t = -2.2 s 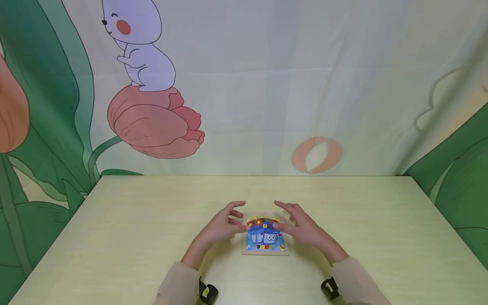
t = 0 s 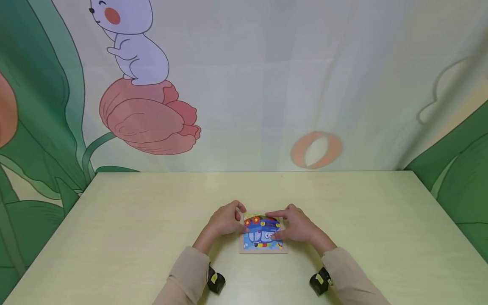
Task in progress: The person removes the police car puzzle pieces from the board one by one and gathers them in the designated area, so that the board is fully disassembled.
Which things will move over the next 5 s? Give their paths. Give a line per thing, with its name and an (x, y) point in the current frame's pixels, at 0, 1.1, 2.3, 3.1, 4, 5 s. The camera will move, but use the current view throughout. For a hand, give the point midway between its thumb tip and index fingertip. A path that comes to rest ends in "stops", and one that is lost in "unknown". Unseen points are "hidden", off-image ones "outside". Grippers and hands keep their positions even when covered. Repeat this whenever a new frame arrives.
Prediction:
yellow, red and blue corner puzzle piece: (249, 220) (248, 220) (248, 220) (245, 219) (192, 186) (194, 190)
left hand: (247, 215) (248, 215) (249, 207) (245, 212) (196, 181) (197, 184)

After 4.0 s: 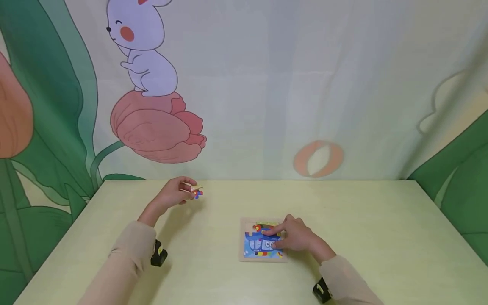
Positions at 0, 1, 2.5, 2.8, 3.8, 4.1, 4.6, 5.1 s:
left hand: (200, 188) (201, 191) (235, 212) (252, 220) (256, 223) (257, 223) stops

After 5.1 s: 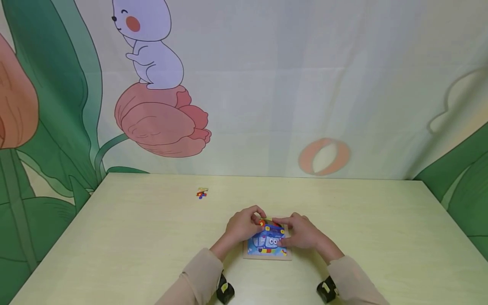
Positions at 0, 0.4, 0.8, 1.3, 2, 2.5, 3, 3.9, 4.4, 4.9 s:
puzzle piece with red siren and rainbow: (266, 224) (266, 223) (266, 224) (266, 224) (261, 216) (228, 200) (220, 195) (217, 193) stops
left hand: (263, 218) (262, 217) (262, 217) (261, 217) (257, 209) (228, 195) (220, 190) (217, 186) (219, 187) (246, 209)

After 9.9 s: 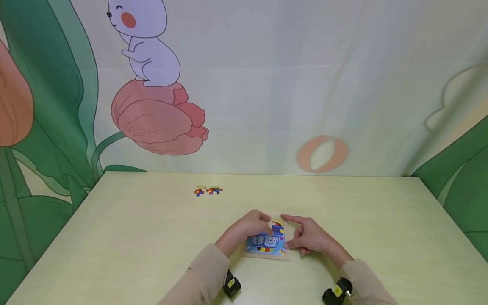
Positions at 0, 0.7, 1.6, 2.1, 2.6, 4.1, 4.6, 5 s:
left hand: (271, 221) (271, 218) (271, 219) (269, 220) (272, 220) (269, 225) (261, 231) (260, 231)

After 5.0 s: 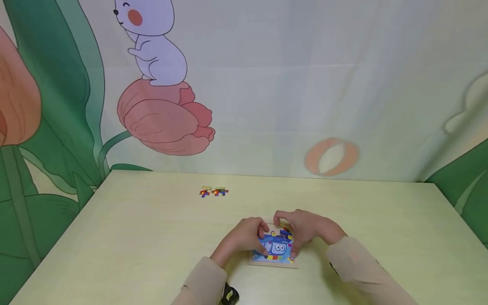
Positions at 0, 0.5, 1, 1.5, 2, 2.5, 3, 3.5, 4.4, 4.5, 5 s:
blue corner puzzle piece with rainbow: (286, 234) (282, 229) (282, 231) (282, 232) (283, 234) (242, 203) (234, 192) stops
left hand: (266, 235) (268, 235) (278, 221) (278, 223) (278, 222) (242, 196) (234, 187) (233, 188) (250, 219) (253, 225) (260, 234)

